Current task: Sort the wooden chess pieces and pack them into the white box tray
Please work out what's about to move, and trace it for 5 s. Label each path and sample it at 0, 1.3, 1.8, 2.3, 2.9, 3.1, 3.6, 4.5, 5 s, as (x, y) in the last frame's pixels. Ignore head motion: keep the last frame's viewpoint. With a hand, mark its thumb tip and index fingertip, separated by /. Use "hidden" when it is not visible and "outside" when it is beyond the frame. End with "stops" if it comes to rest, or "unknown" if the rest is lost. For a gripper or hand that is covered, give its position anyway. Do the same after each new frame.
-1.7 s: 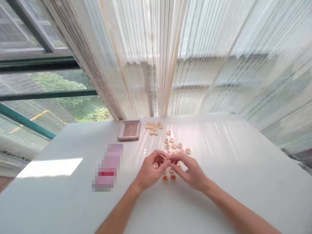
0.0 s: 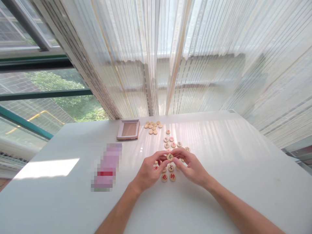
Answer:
round wooden chess piece with black character: (170, 157) (169, 158) (158, 144) (160, 150) (161, 153) stops
left hand: (169, 162)/(171, 153) (168, 163)/(168, 157) (161, 144)/(159, 140) (163, 151)/(161, 149) (161, 152)/(162, 152) (161, 152)/(163, 152) (162, 151)/(163, 151) (163, 160)/(164, 152) (162, 152)/(162, 150)
right hand: (173, 159)/(170, 154) (173, 160)/(171, 158) (189, 138)/(188, 137) stops

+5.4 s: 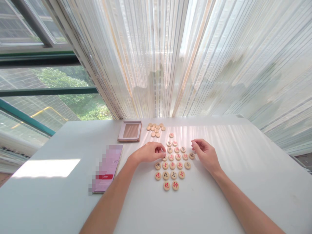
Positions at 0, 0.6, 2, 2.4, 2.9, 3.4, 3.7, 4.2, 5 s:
round wooden chess piece with red character: (158, 135) (158, 135) (158, 135) (158, 136) (157, 137) (173, 162) (172, 167) (157, 152) (168, 167)
left hand: (165, 155)/(165, 154) (165, 155)/(164, 154) (159, 137)/(161, 129) (157, 141)/(160, 141) (161, 140)/(163, 135) (174, 167)/(175, 159) (171, 170)/(173, 165) (157, 155)/(157, 148) (168, 168)/(168, 165)
right hand: (192, 142)/(192, 143) (193, 142)/(192, 143) (193, 141)/(191, 143) (194, 141)/(191, 142) (196, 142)/(193, 142) (180, 167)/(177, 160) (177, 172)/(171, 165) (179, 168)/(173, 158) (175, 173)/(169, 169)

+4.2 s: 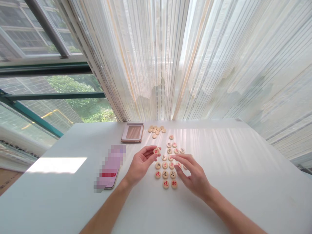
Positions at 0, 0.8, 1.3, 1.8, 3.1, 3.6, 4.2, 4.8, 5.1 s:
round wooden chess piece with red character: (157, 151) (167, 166) (168, 166) (161, 156) (170, 166) stops
left hand: (158, 155)/(157, 148) (168, 167)/(168, 164) (169, 170)/(171, 162) (161, 160)/(161, 153) (170, 171)/(170, 164) stops
right hand: (178, 167)/(172, 157) (174, 172)/(168, 167) (174, 171)/(170, 165) (179, 163)/(175, 159) (173, 168)/(169, 165) stops

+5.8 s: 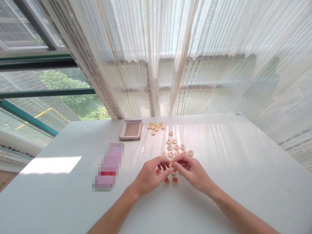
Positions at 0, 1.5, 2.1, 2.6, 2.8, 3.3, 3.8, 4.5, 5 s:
left hand: (172, 170)/(172, 164) (168, 163)/(171, 162) (171, 167)/(172, 161) (171, 172)/(174, 167) (171, 171)/(174, 165) (171, 169)/(172, 161) (171, 167)/(170, 164) (168, 165)/(170, 163) (169, 168)/(170, 160)

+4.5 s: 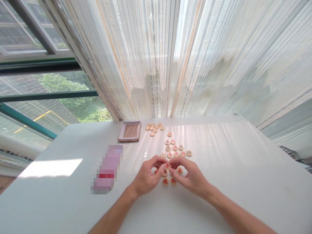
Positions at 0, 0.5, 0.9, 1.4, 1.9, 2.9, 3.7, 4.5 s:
round wooden chess piece with red character: (168, 166) (168, 164) (168, 163) (168, 162) (172, 167) (163, 161) (147, 161) (149, 164)
left hand: (166, 165)/(168, 164) (167, 168)/(168, 160) (167, 167)/(168, 160) (168, 168)/(169, 160) (170, 172)/(172, 166) (165, 165)/(164, 158) (150, 160)/(148, 160) (149, 167)/(151, 163)
right hand: (171, 169)/(169, 166) (172, 167)/(169, 163) (172, 167)/(168, 163) (172, 166)/(169, 162) (170, 167)/(172, 168) (175, 159)/(174, 160) (194, 137)/(193, 139) (193, 137)/(193, 140)

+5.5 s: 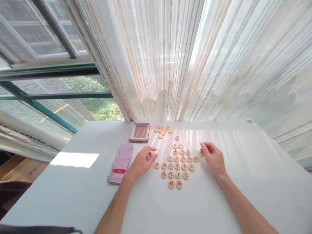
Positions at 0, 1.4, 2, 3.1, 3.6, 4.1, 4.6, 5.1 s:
round wooden chess piece with black character: (160, 136) (181, 166) (184, 160) (178, 164) (179, 165) (180, 166) stops
left hand: (155, 154)/(157, 150) (180, 166)/(183, 161) (170, 159)/(171, 156) (179, 167)/(179, 162) (180, 169)/(179, 162) (179, 172)/(181, 163) (181, 173)/(184, 167) (180, 172)/(181, 165)
right hand: (202, 143)/(201, 145) (182, 170)/(180, 163) (186, 164)/(184, 158) (183, 166)/(180, 162) (184, 166)/(179, 162) (182, 168)/(181, 165) (183, 166)/(183, 169) (185, 164)/(181, 164)

